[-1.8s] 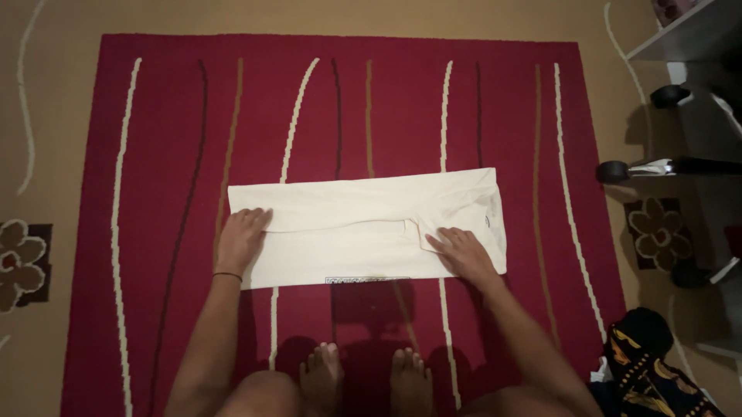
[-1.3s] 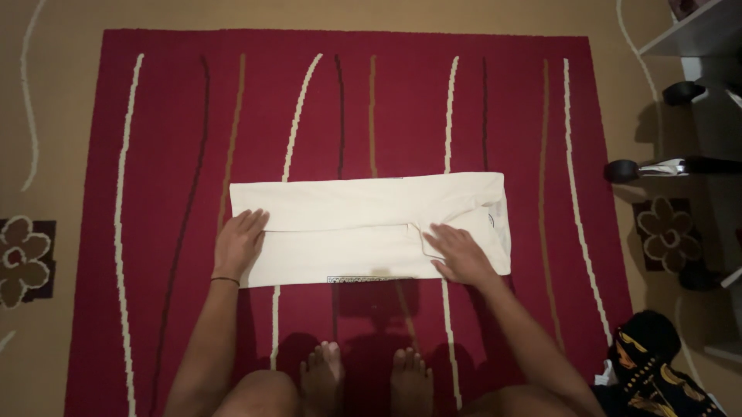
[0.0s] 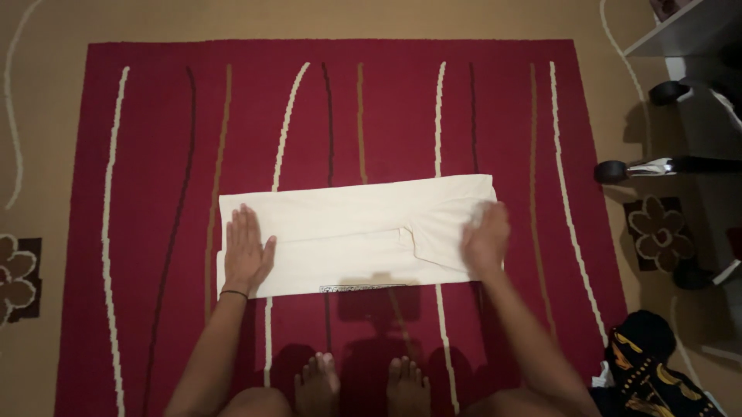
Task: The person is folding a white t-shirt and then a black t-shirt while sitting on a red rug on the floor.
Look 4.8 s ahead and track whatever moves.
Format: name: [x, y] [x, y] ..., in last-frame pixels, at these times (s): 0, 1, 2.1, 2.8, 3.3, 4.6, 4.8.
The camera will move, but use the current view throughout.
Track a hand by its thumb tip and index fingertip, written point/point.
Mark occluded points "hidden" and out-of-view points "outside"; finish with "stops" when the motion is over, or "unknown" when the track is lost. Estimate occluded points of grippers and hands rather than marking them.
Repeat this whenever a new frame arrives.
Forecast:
white Dewata t-shirt: [359, 236] [354, 233] [358, 252] [356, 253] stops
left hand: [273, 234]/[249, 208] [228, 218]/[217, 217] [262, 251]/[247, 226] [275, 247]/[259, 222] [274, 250]/[258, 225] [259, 249]/[236, 225] [259, 249]/[236, 225]
right hand: [467, 228]/[487, 204] [428, 233]/[441, 210] [438, 240]/[451, 217] [427, 225]/[444, 198] [432, 226]/[450, 203] [410, 270]/[407, 256] [405, 271]/[401, 256]

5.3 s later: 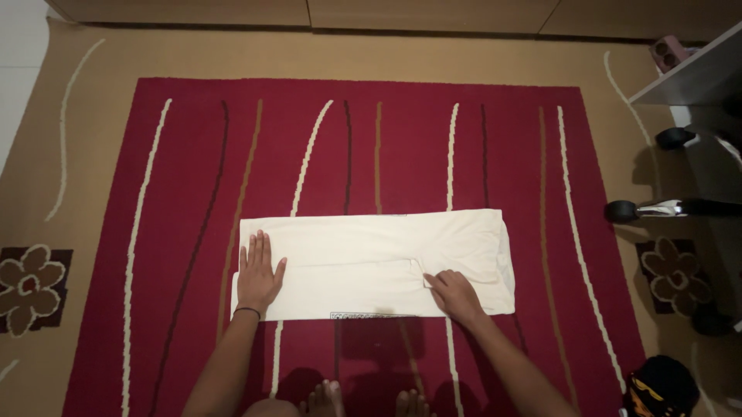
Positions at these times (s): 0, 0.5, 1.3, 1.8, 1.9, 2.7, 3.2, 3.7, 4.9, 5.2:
left hand: [285, 258]/[265, 234] [285, 258]/[266, 234] [285, 258]/[265, 234] [286, 257]/[266, 234] [286, 257]/[266, 234] [287, 256]/[270, 231] [305, 240]/[292, 214] [290, 244]/[270, 220] [277, 258]/[242, 240] [275, 251]/[247, 250]
right hand: [430, 289]/[427, 275] [426, 292]/[425, 278] [439, 262]/[452, 234] [435, 267]/[447, 237] [442, 264]/[454, 237] [457, 256]/[475, 232] [452, 233]/[465, 209] [463, 241]/[481, 217] [455, 265]/[471, 239] [455, 266]/[468, 239]

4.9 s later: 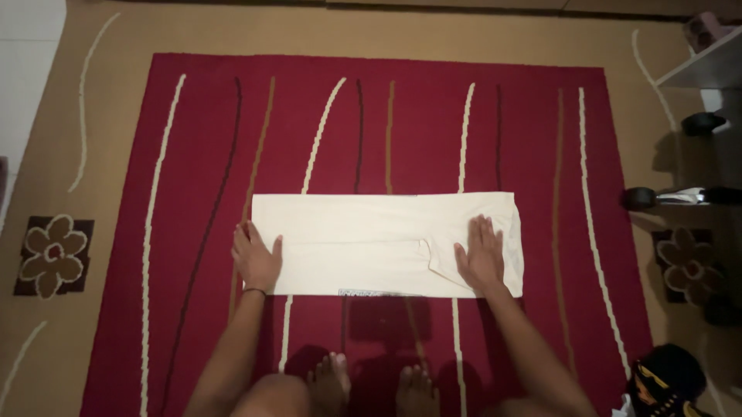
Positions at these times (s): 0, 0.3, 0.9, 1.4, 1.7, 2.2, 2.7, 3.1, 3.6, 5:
white Dewata t-shirt: [385, 244] [388, 241] [395, 241] [419, 239] [419, 240] [419, 240] [418, 240] [424, 242] [419, 242] [441, 239]
left hand: [281, 238]/[247, 220] [279, 230]/[252, 230] [289, 223]/[280, 210] [346, 238]/[348, 207] [369, 243]/[361, 213] [376, 278]/[364, 234] [363, 292]/[366, 267] [369, 283]/[369, 277] [371, 290]/[374, 281] [384, 259]/[374, 223]
right hand: [456, 245]/[472, 219] [456, 245]/[470, 219] [457, 248]/[471, 222] [457, 247]/[472, 221] [458, 248]/[473, 221] [453, 241]/[464, 218] [376, 225]/[381, 213] [366, 224]/[375, 223] [376, 227]/[381, 224] [371, 228]/[373, 228]

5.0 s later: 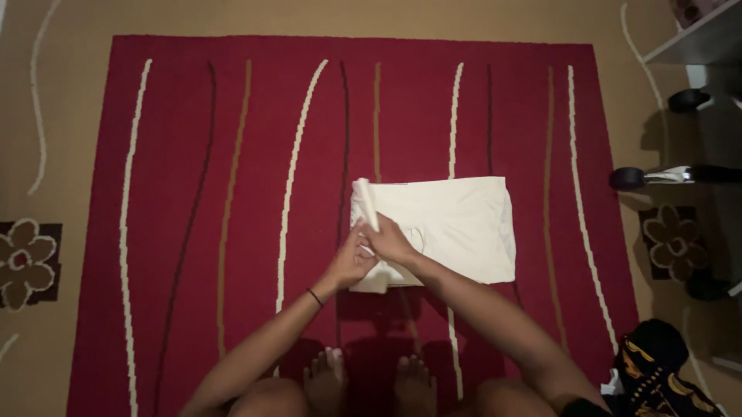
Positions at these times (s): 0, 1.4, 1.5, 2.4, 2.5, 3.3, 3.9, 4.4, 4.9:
white Dewata t-shirt: [431, 232] [467, 226] [469, 226] [460, 230] [461, 230] [400, 182] [387, 195] [392, 189] [399, 197]
left hand: [374, 255]/[362, 219] [404, 288]/[425, 251] [402, 290]/[425, 252] [424, 262]/[414, 247] [425, 262]/[417, 251] [351, 225]/[365, 221] [344, 187]/[335, 176] [369, 179]/[364, 150] [356, 192]/[339, 189]
right hand: [360, 225]/[361, 223] [463, 212]/[482, 190] [461, 211]/[480, 189] [457, 200]/[450, 184] [458, 196]/[449, 187] [447, 203]/[443, 200] [436, 175]/[448, 169] [407, 188]/[422, 158] [442, 187]/[466, 179]

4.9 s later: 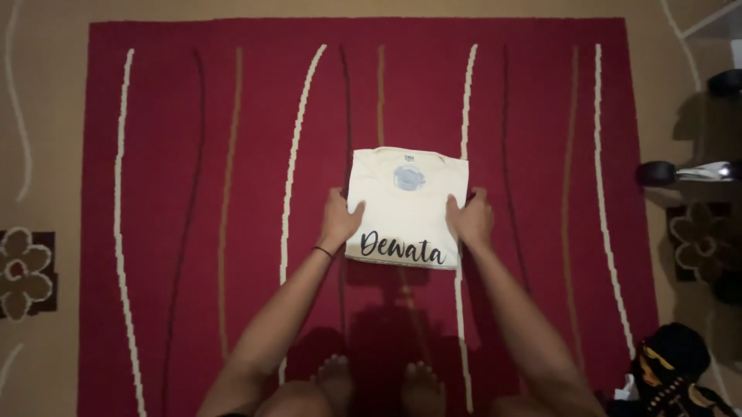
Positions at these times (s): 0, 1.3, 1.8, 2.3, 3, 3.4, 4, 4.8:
white Dewata t-shirt: [406, 208] outside [72, 59] [76, 67] [49, 188] stops
black t-shirt with gold print: [670, 375] [670, 375] [670, 375] [670, 375] [670, 375] [670, 375] [670, 375] [585, 286]
left hand: [362, 201]/[345, 196] [83, 101]/[72, 88] [142, 134]/[131, 145] [117, 143]/[100, 144] [170, 144]/[126, 127] [388, 180]/[393, 133] [547, 372]/[586, 338] [547, 338]/[591, 292]
right hand: [450, 197]/[474, 189] [194, 88]/[203, 57] [226, 132]/[243, 121] [222, 144]/[226, 148] [306, 212]/[307, 197] [465, 254]/[477, 229] [638, 402]/[668, 404] [694, 375]/[691, 369]

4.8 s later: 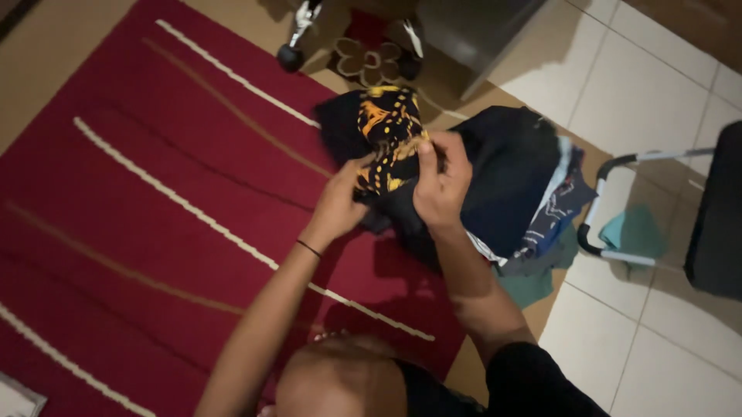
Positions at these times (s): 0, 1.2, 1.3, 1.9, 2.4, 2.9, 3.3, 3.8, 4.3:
black t-shirt with gold print: [380, 145] [305, 158] [285, 145] [113, 212] [122, 251] [141, 247] [145, 237] [87, 202] [17, 176]
plain dark garment: [481, 151] [492, 165] [470, 156] [385, 203] [347, 162] [408, 180] outside stops
left hand: [374, 202]/[362, 148] [281, 150]/[268, 132] [245, 139]/[229, 114] outside outside outside outside outside outside
right hand: [425, 142]/[424, 140] [598, 149]/[604, 148] [600, 147]/[612, 149] [22, 125]/outside [354, 139]/[364, 91] [400, 128]/[412, 120] [151, 223]/[123, 194] [112, 123]/[76, 87] [89, 21]/[63, 7]

